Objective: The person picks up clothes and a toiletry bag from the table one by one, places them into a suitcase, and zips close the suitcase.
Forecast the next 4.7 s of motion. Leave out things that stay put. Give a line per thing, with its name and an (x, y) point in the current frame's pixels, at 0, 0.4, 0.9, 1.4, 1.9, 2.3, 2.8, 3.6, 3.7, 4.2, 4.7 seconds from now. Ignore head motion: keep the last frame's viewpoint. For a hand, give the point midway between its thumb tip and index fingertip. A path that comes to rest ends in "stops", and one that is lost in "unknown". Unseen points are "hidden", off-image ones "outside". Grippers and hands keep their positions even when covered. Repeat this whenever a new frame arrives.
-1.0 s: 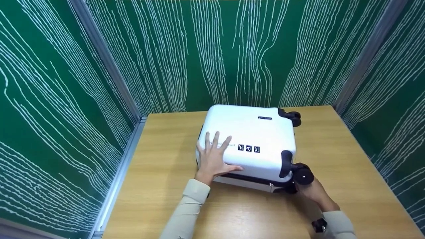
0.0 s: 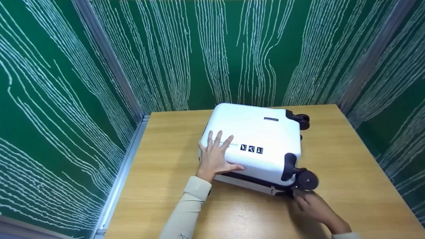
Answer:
right hand: (303, 196) (308, 192) (311, 179) unknown

